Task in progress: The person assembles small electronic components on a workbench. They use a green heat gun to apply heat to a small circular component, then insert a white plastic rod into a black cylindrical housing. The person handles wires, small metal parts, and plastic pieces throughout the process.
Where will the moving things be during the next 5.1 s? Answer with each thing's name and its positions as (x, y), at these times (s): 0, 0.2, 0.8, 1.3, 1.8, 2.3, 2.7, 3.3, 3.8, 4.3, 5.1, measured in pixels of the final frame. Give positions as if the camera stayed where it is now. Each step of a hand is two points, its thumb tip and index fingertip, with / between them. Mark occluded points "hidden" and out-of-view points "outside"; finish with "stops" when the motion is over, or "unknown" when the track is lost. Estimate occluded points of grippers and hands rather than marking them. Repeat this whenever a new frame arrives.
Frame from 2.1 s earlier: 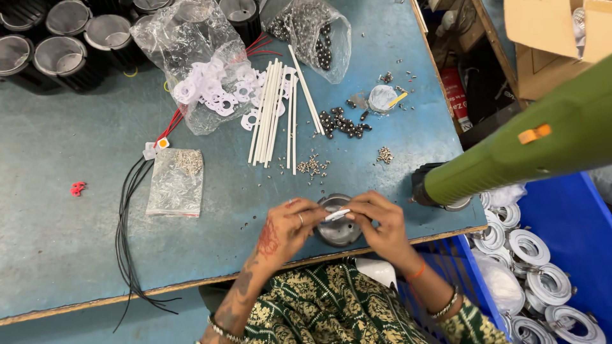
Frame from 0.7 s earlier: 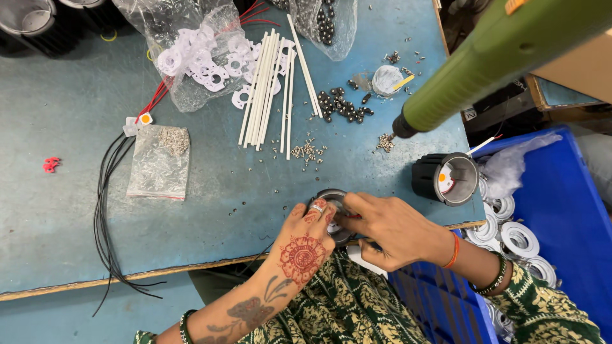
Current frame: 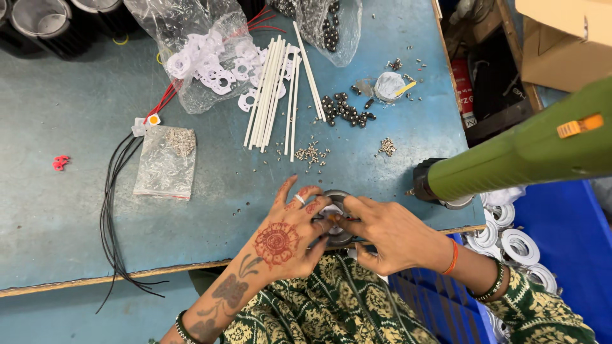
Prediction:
black cylindrical housing: (335, 219) (335, 217) (335, 217) (335, 217) (336, 217) (336, 218) (337, 213) (340, 209) (342, 208) (342, 205) (345, 200)
white LED holder with yellow chip: (334, 217) (333, 216) (333, 217) (332, 217) (332, 217) (333, 219) (334, 215) (337, 210) (338, 210) (338, 206) (343, 201)
red lead wire: hidden hidden hidden hidden hidden hidden hidden (360, 209) (406, 227) stops
left hand: (321, 245)/(328, 229) (324, 254)/(332, 233) (321, 256)/(330, 238) (319, 252)/(331, 232) (316, 254)/(326, 234) (318, 253)/(327, 243) (323, 233)/(334, 231) (324, 231)/(332, 228) (325, 230)/(330, 226) (325, 236)/(336, 221) (329, 231)/(338, 219)
right hand: (360, 251)/(343, 221) (359, 248)/(345, 221) (358, 247)/(346, 223) (358, 248)/(348, 227) (357, 249)/(347, 225) (359, 248)/(348, 226) (363, 238)/(343, 214) (373, 232)/(347, 214) (384, 215)/(366, 194) (379, 154)/(377, 152) (410, 156)/(411, 149)

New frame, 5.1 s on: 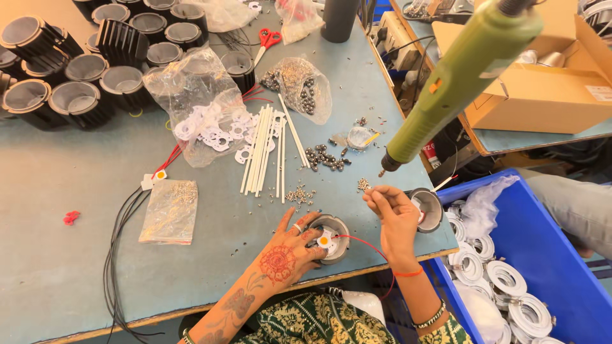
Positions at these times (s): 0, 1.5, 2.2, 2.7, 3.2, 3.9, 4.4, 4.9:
green electric screwdriver: (454, 84) (434, 119) (436, 95) (453, 113) (461, 169) (405, 206) (404, 215) (402, 192)
small metal screw: (367, 193) (355, 221) (369, 204) (361, 211) (340, 238) hidden hidden hidden
right hand: (376, 195)/(376, 189) (361, 227)/(359, 215) (398, 205)/(387, 181) (460, 144)/(454, 101) (490, 206)/(420, 175) (414, 231)/(373, 201) (411, 242)/(369, 208) (417, 212)/(381, 186)

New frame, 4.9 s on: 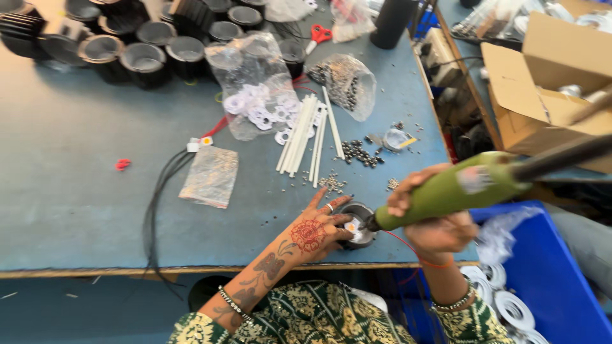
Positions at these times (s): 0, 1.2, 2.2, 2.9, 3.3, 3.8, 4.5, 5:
black cylindrical housing: (355, 226) (348, 224) (348, 224) (348, 224) (350, 220) (353, 221) (344, 222) (338, 222)
white LED holder with yellow chip: (353, 227) (345, 224) (345, 224) (345, 224) (348, 221) (349, 221) (341, 223) (336, 223)
green electric screwdriver: (445, 193) (476, 178) (492, 170) (426, 175) (417, 169) (400, 157) (550, 76) (550, 76)
small metal screw: hidden (310, 217) (331, 222) hidden hidden hidden hidden hidden
left hand: (338, 248)/(352, 235) (298, 218)/(304, 219) (303, 222)/(316, 215) (342, 247)/(323, 211) (358, 251)/(328, 198) (361, 242)/(334, 198) (353, 247)/(322, 199) (329, 265)/(314, 232)
right hand: (465, 209)/(428, 182) (520, 214)/(433, 174) (529, 206)/(441, 167) (432, 200)/(399, 166) (425, 196)/(393, 165) (415, 187)/(380, 166) (433, 202)/(440, 199) (356, 221)/(350, 202)

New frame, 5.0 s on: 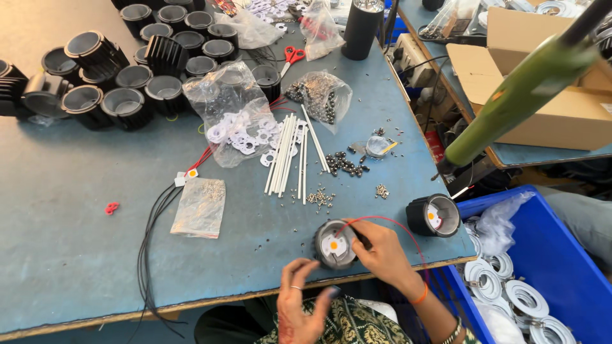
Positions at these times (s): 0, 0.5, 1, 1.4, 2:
black cylindrical housing: (336, 245) (324, 267) (326, 254) (332, 249) (326, 254)
red lead wire: (404, 227) (248, 227) (257, 239) (348, 270) (330, 258)
left hand: (331, 290)/(313, 257) (334, 287)/(314, 245) (343, 264)/(305, 235) (337, 269)/(310, 238) (330, 270)/(305, 243)
right hand: (353, 241)/(345, 223) (296, 257)/(286, 237) (305, 233)/(284, 225) (353, 253)/(342, 246) (336, 268)/(335, 259)

